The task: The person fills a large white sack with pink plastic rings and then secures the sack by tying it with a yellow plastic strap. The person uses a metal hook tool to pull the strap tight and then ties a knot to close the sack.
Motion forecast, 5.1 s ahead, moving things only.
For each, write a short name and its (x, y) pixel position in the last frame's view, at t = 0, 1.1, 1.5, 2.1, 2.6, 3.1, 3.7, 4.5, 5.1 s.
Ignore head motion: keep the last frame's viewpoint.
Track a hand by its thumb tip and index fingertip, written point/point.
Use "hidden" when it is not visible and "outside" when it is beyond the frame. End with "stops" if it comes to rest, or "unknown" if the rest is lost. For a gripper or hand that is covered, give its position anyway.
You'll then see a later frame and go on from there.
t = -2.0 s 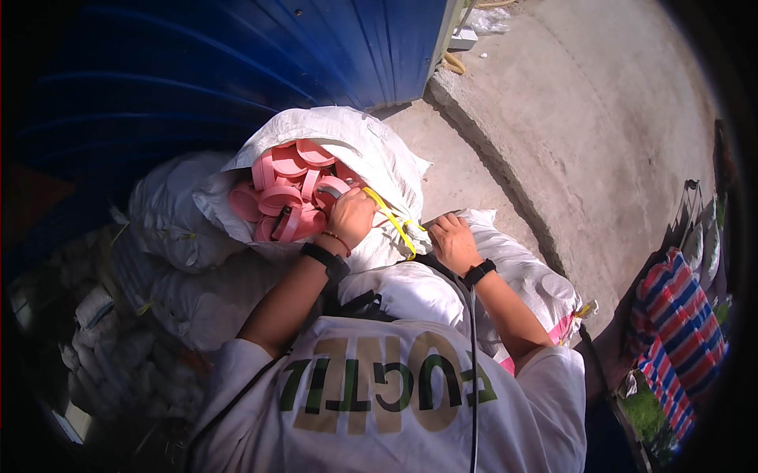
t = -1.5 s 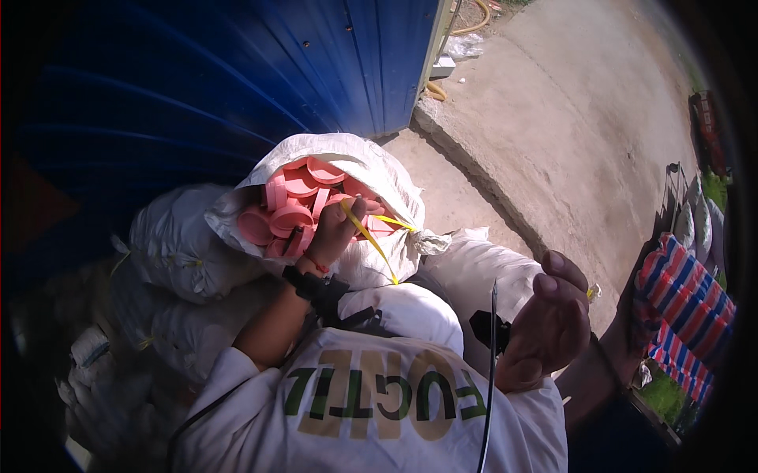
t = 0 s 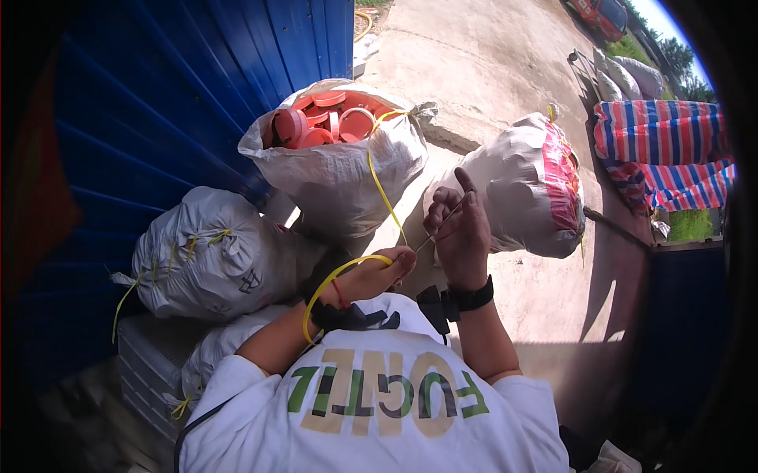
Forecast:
long metal sack needle: (441, 225) (452, 255) (456, 266) (429, 253) (411, 198) (473, 128) (411, 169) (404, 159) (385, 126)
yellow plastic strap: (373, 255) (429, 247) (405, 175) (401, 162) (380, 167) (382, 166) (403, 160) (403, 158) (413, 140)
white sack of pink rings: (338, 166) (338, 166) (338, 166) (338, 166) (338, 166) (338, 166) (338, 150) (338, 145) (344, 135)
left hand: (414, 257)/(409, 272) (437, 208)/(454, 199) (427, 246)/(430, 253) (412, 232)/(419, 232) (359, 154)/(371, 167) (359, 125)/(368, 133) (384, 144)/(376, 147) (386, 141)/(377, 147) (384, 114)/(386, 127)
right hand: (464, 192)/(448, 171) (452, 306)/(443, 314) (459, 283)/(460, 273) (433, 266)/(434, 254) (408, 211)/(413, 188) (478, 149)/(460, 146) (430, 184)/(429, 186) (423, 174)/(421, 175) (402, 145)/(405, 148)

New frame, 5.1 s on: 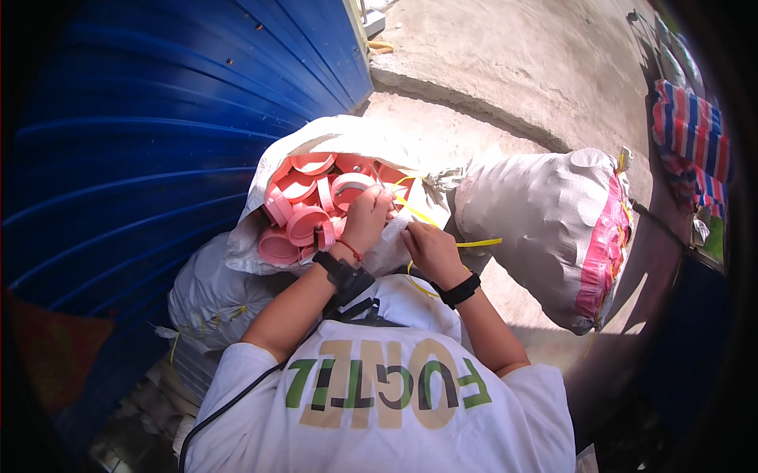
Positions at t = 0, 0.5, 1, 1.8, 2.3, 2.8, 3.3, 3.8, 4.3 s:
long metal sack needle: (388, 199) (429, 112) (384, 191) (322, 45) (538, 176) outside (653, 446) (390, 258) (375, 249)
yellow plastic strap: (424, 221) (404, 204) (399, 217) (376, 166) (462, 238) (483, 373) (489, 317) (378, 283) (387, 287)
white sack of pink rings: (341, 199) (325, 204) (335, 201) (343, 199) (324, 209) (323, 227) (323, 227) (330, 212) (332, 211)
left hand: (385, 188)/(389, 202) (356, 121)/(364, 122) (370, 164)/(372, 156) (313, 25)/(325, 40) (401, 183)/(408, 168) (389, 256)/(379, 257) (380, 294)/(378, 303) (363, 251)/(356, 244) (375, 257)/(366, 262)
right hand: (407, 232)/(412, 231) (421, 161)/(406, 159) (395, 201)/(390, 207) (425, 132)/(425, 111) (537, 217)/(513, 201) outside/(605, 457) (628, 438)/(641, 411) (411, 286)/(409, 283) (391, 267)/(388, 267)

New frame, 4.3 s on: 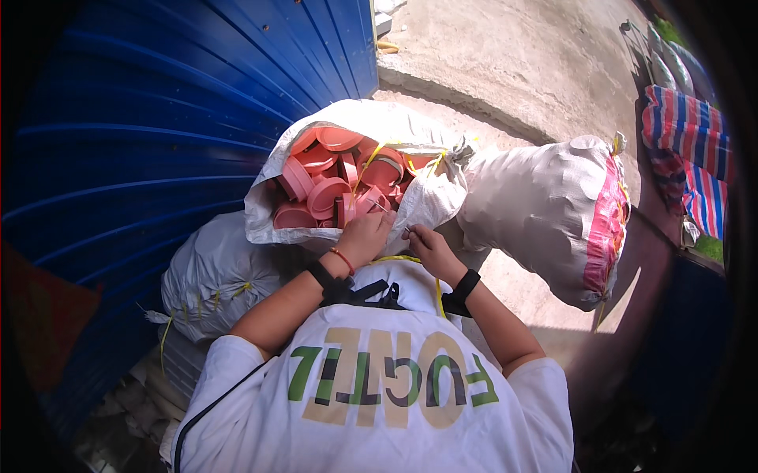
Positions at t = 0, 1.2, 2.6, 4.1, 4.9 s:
long metal sack needle: (393, 220) (422, 147) (372, 41) (451, 174) (396, 159)
yellow plastic strap: (405, 259) (403, 217) (351, 146) (417, 224) (380, 208)
white sack of pink rings: (355, 177) (348, 175) (331, 165) (364, 193) (366, 178)
left hand: (396, 225)/(386, 232) (380, 120)/(376, 115) (379, 45)/(375, 55) (396, 213)/(397, 201) (375, 166)/(375, 161)
right hand: (410, 238)/(406, 239) (416, 190)/(406, 192) (380, 104)/(385, 67) (441, 197)/(437, 198) (391, 174)/(401, 178)

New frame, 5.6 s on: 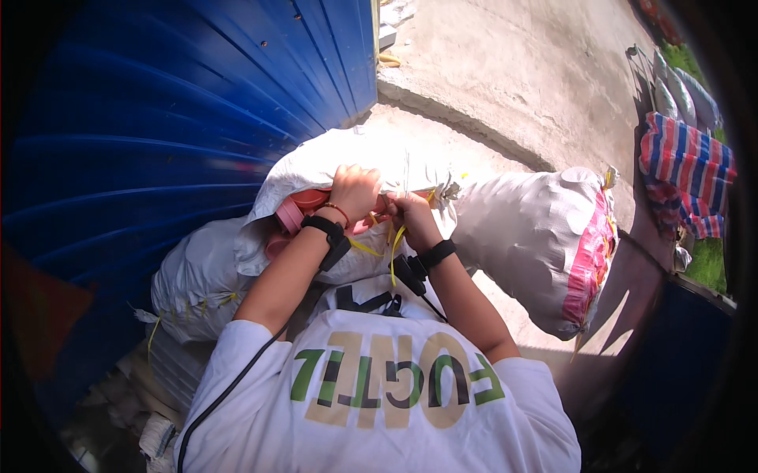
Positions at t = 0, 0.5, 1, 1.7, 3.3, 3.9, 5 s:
long metal sack needle: (406, 175) (374, 225) (382, 210) (390, 194) (371, 262) (355, 235) (300, 171)
yellow plastic strap: (377, 246) (373, 257) (368, 253) (358, 271) (382, 245) (377, 238) (369, 213)
white sack of pink rings: (353, 203) (346, 208) (345, 205) (348, 214) (340, 215) (344, 211) (322, 204)
left hand: (378, 185)/(374, 185) (374, 206)/(375, 205) (354, 201)/(347, 196) (345, 259)/(355, 258) (355, 239)/(350, 234) (361, 239)/(356, 243) (270, 157)/(282, 165)
right hand: (395, 196)/(389, 202) (396, 250)/(394, 248) (401, 238)/(396, 239) (396, 228)/(386, 232) (390, 287)/(399, 281) (365, 265)/(371, 264) (333, 207)/(325, 207)

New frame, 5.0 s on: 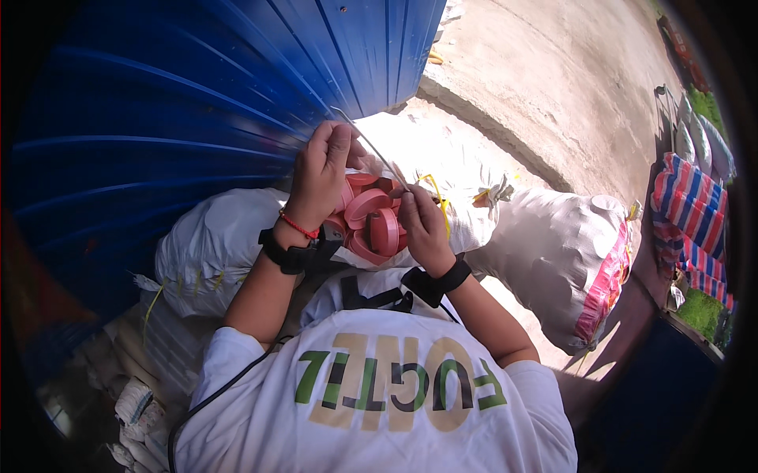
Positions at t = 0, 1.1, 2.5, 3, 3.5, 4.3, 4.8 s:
long metal sack needle: (373, 149) (444, 147) (465, 168) (465, 163) (429, 187) (387, 201) (390, 191)
yellow plastic strap: (441, 207) (420, 230) (421, 242) (422, 240) (418, 239) (369, 242) (366, 246)
pink plastic ring: hidden (346, 200) (379, 202) (370, 206) (378, 211) (371, 215) (371, 215)
left hand: (353, 127)/(358, 139) (357, 223)/(355, 181) (405, 224)/(404, 209) (358, 221)/(361, 198) (373, 235)/(379, 203) (374, 162)/(381, 156) (373, 165)/(380, 159)
right hand: (405, 195)/(393, 193) (457, 201)/(442, 190) (473, 222)/(460, 210) (475, 221)/(462, 208) (450, 233)/(438, 231) (398, 232)/(394, 229) (393, 214)/(395, 207)

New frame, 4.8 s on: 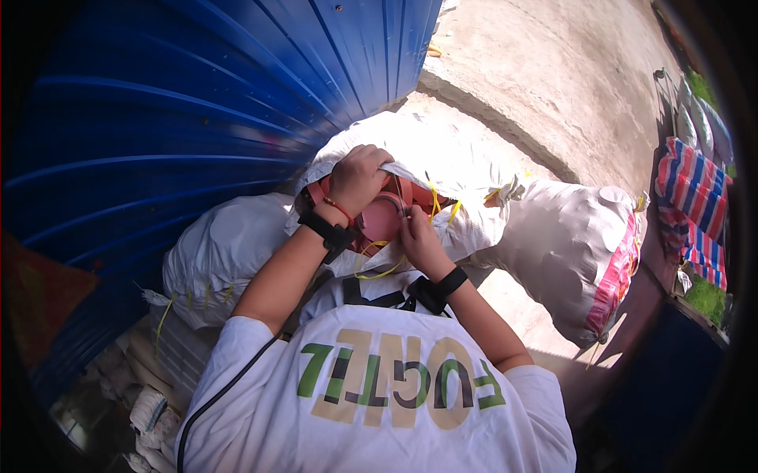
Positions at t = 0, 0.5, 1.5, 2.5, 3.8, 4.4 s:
long metal sack needle: (399, 194) (387, 129) (428, 173) (353, 221) (412, 157) (354, 163)
yellow plastic strap: (377, 251) (372, 245) (408, 230) (412, 253) (420, 217) (385, 193)
left hand: (381, 168)/(388, 161) (388, 139)/(383, 143) (401, 232)/(405, 227) (396, 226)/(416, 246) (419, 190)/(425, 183) (376, 160)/(392, 158)
right hand: (403, 218)/(405, 210) (389, 184)/(396, 188) (445, 212)/(424, 221) (437, 227)/(425, 222) (441, 208)/(428, 210) (452, 219)/(452, 208)

